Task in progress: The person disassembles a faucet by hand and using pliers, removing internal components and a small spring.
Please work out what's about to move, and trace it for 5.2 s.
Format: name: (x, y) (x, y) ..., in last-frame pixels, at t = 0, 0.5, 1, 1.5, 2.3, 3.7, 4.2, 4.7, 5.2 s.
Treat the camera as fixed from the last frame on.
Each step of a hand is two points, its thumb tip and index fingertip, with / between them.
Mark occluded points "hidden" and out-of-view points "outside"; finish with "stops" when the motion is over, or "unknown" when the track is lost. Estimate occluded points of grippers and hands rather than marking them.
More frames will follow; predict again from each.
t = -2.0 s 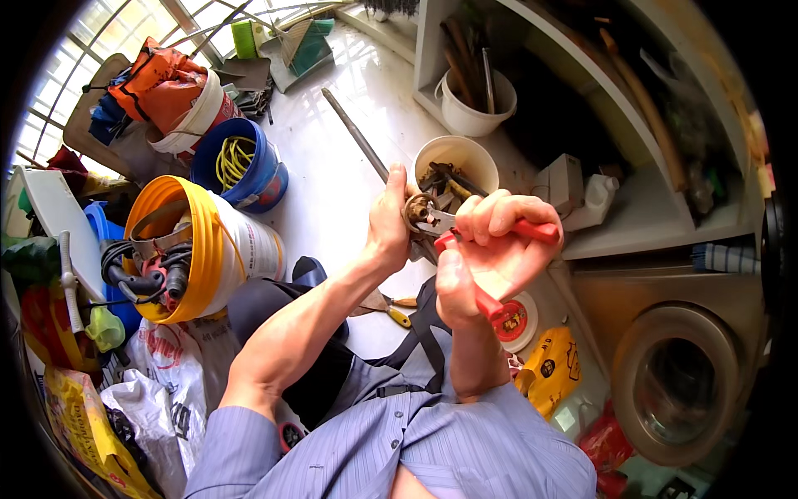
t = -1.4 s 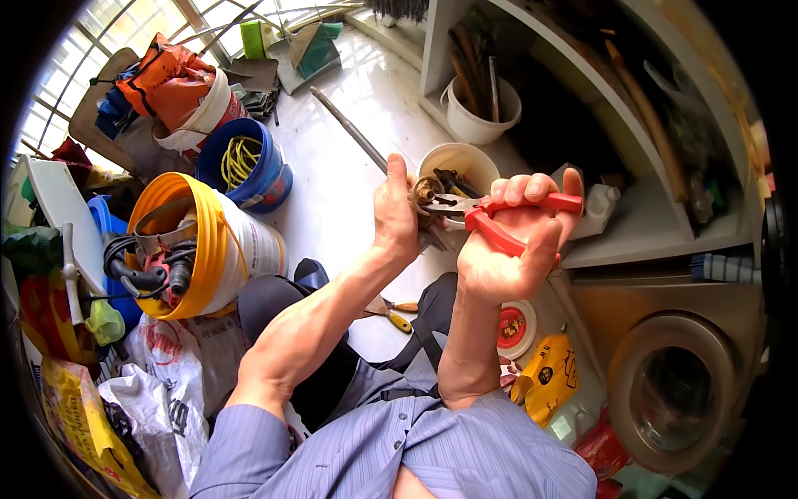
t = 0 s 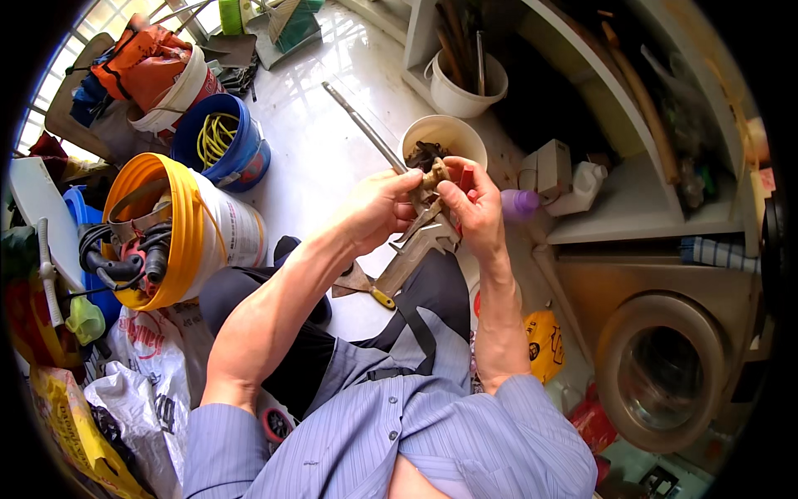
metal gun-shaped faucet with long tube: (425, 200) (419, 193) (385, 197) (367, 212) (366, 205) (376, 199) (376, 202) (378, 200) (384, 207)
red-handled pliers: (456, 217) (456, 249) (502, 199) (430, 170) (416, 167) stops
black and yellow pliers: (450, 161) (450, 161) (450, 161) (450, 161) (463, 137) (441, 264) (440, 264) (438, 268) (434, 278)
left hand: (416, 171)/(429, 181) (397, 158)/(423, 166) (367, 161)/(390, 170) (348, 169)/(366, 182) (342, 165)/(363, 173) (348, 163)/(373, 167) (353, 155)/(375, 170) (357, 156)/(378, 172) (369, 159)/(383, 177)
right hand: (443, 185)/(445, 165) (459, 214)/(456, 200) (525, 179)/(518, 178) (415, 179)/(425, 156) (461, 166)/(455, 165) (466, 310)/(441, 291) (464, 308)/(442, 289) (462, 310)/(444, 295) (446, 319)/(439, 308)

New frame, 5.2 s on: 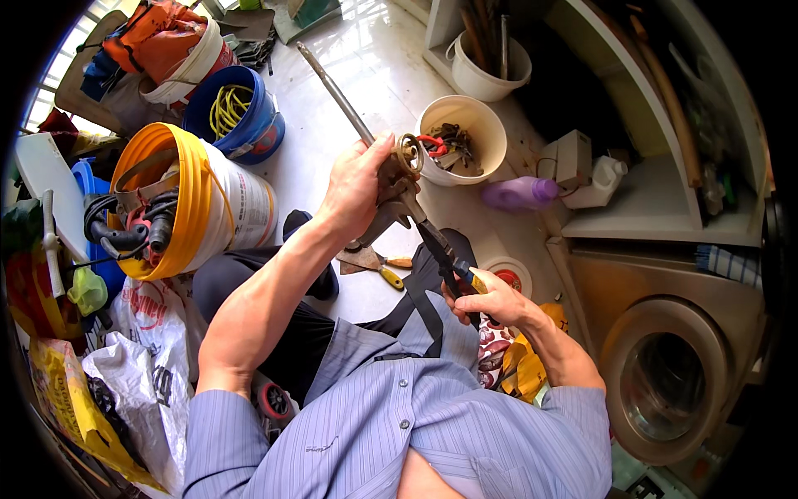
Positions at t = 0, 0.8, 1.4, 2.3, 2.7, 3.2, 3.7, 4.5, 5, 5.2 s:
metal gun-shaped faucet with long tube: (399, 182) (414, 173) (416, 173) (407, 166) (387, 163) (396, 136) (415, 139) (419, 123) (433, 160) (431, 157)
black and yellow pliers: (446, 259) (467, 227) (475, 233) (463, 218) (463, 212) (469, 189) (479, 174) (481, 167) (505, 181) (496, 170)
left hand: (386, 131)/(400, 152) (405, 166)/(401, 150) (406, 152)/(398, 161) (390, 117)/(392, 120) (373, 116)/(383, 136) (374, 120)/(377, 95) (390, 126)/(397, 170) (403, 120)/(378, 109) (425, 144)/(406, 191) (415, 152)/(421, 172)
right hand: (455, 304)/(449, 291) (481, 256)/(489, 232) (482, 262)/(492, 242) (475, 241)/(481, 221) (481, 237)/(485, 212) (468, 210)/(478, 192) (464, 197)/(476, 180) (470, 195)/(484, 175) (505, 206)/(510, 183) (486, 199)/(494, 181)

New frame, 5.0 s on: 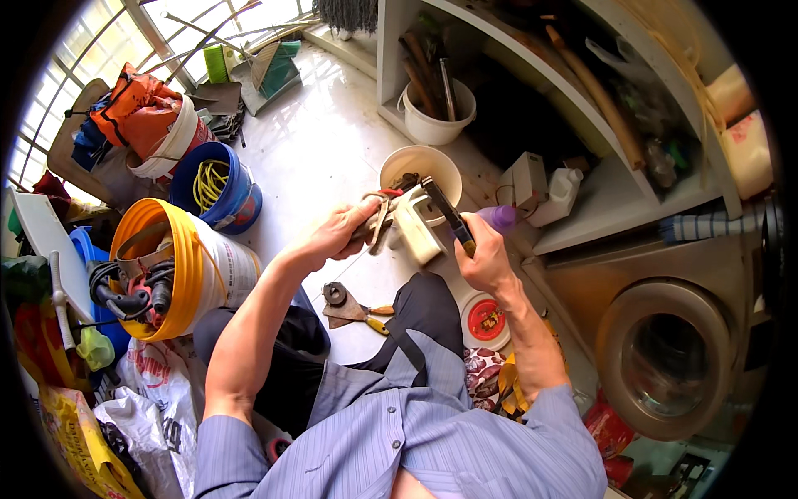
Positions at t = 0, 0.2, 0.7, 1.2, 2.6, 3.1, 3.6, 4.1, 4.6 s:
black and yellow pliers: (451, 217) (442, 210) (430, 204) (437, 206) (443, 227) (445, 228) (437, 228) (441, 223) (435, 223)
left hand: (375, 200)/(367, 243) (370, 208)/(379, 224) (354, 186)/(363, 216) (368, 214)/(373, 197) (378, 231)/(387, 224) (393, 242)/(382, 208) (385, 225)/(371, 195) (376, 215)/(370, 196) (370, 201)/(369, 224)
right hand: (459, 240)/(460, 218) (441, 237)/(445, 220) (434, 228)/(438, 210) (439, 229)/(443, 214) (449, 254)/(452, 240) (451, 254)/(454, 241) (447, 252)/(448, 238) stops

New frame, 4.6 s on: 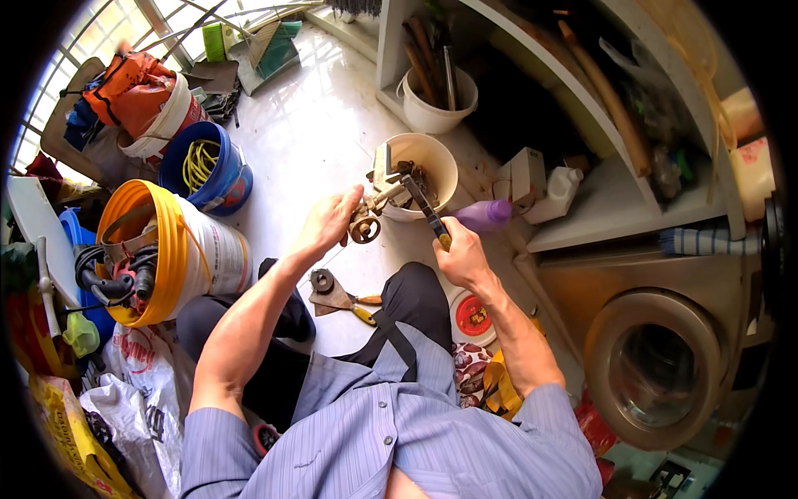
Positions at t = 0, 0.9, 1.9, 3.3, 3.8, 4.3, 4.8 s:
black and yellow pliers: (429, 213) (437, 211) (421, 213) (445, 198) (444, 192) (436, 206) (441, 196)
left hand: (363, 187)/(361, 211) (358, 183)/(359, 183) (359, 182)/(362, 199) (369, 195)/(384, 208) (355, 172)/(374, 189) (354, 177)/(360, 205) (374, 231)/(376, 177)
right hand: (438, 240)/(440, 224) (448, 237)/(446, 218) (438, 233)/(435, 215) (456, 223)/(456, 205) (459, 219)/(456, 199) (456, 230)/(453, 207) (455, 222)/(456, 200)

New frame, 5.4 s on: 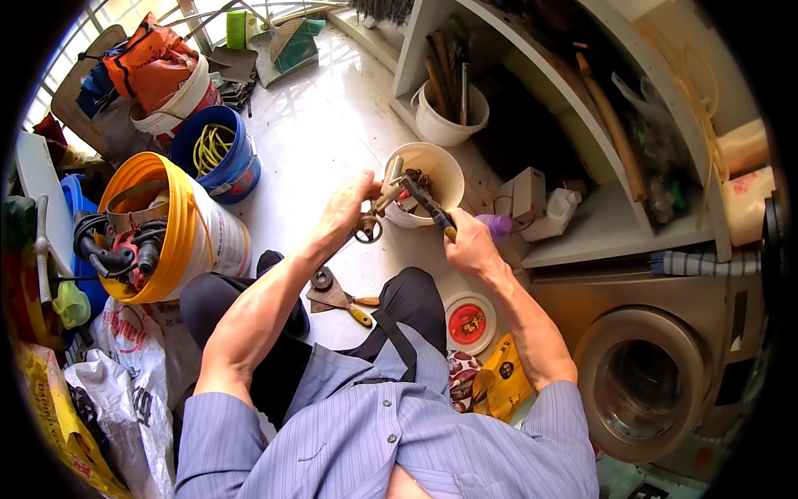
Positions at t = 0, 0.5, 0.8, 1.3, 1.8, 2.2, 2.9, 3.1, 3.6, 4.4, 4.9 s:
metal gun-shaped faucet with long tube: (380, 203) (383, 200) (379, 202) (388, 204) (384, 207) (381, 226) (381, 238) (379, 239) (378, 255) (383, 283) (378, 274)
black and yellow pliers: (434, 210) (448, 208) (445, 205) (447, 206) (437, 214) (437, 225) (446, 244) (444, 244) (428, 275) (406, 247) (406, 230)
left hand: (379, 181)/(383, 188) (371, 198)/(379, 175) (383, 177)/(382, 173) (372, 198)/(386, 183) (393, 202)/(394, 212) (392, 210)/(401, 211) (387, 219)/(395, 223) (386, 221)/(394, 227) (386, 241)/(389, 244) (389, 275)/(401, 280) (384, 262)/(394, 273)
right hand: (448, 234)/(447, 215) (459, 229)/(458, 210) (462, 230)/(458, 212) (457, 230)/(457, 215) (449, 241)/(445, 221) (449, 256)/(442, 239) (447, 267)/(441, 265) (446, 274)/(437, 264) (438, 303)/(427, 295) (399, 275)/(391, 274) (419, 247)/(400, 264)

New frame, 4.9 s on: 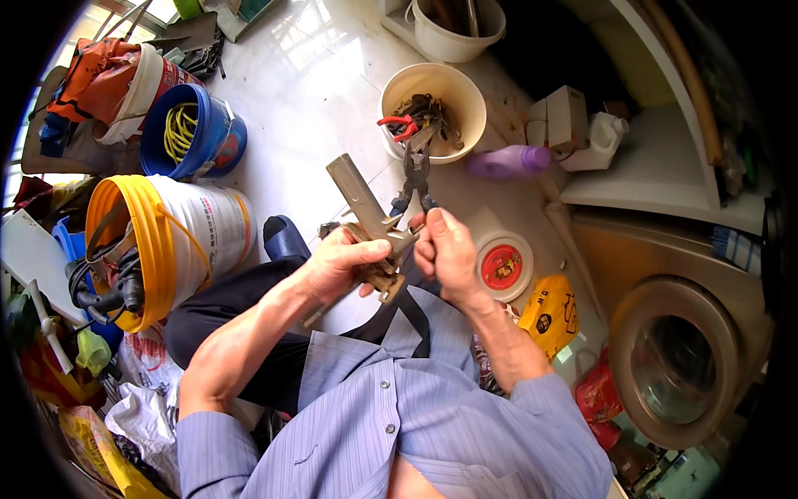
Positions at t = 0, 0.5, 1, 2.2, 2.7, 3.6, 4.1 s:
metal gun-shaped faucet with long tube: (383, 254) (387, 255) (379, 259) (389, 235) (392, 229) (382, 252) (367, 226)
black and yellow pliers: (415, 187) (410, 191) (413, 192) (409, 171) (413, 167) (427, 191) (486, 195)
left hand: (387, 243)/(404, 247) (386, 243)/(400, 245) (381, 246)/(396, 248) (386, 228)/(398, 231) (396, 221)/(404, 226) (383, 247)/(401, 235) (370, 215)/(388, 211)
right hand: (433, 211)/(412, 230) (422, 209)/(410, 231) (427, 213)/(422, 235) (418, 197)/(418, 213) (415, 195)/(416, 211) (428, 262)/(393, 212) (479, 243)/(461, 201)

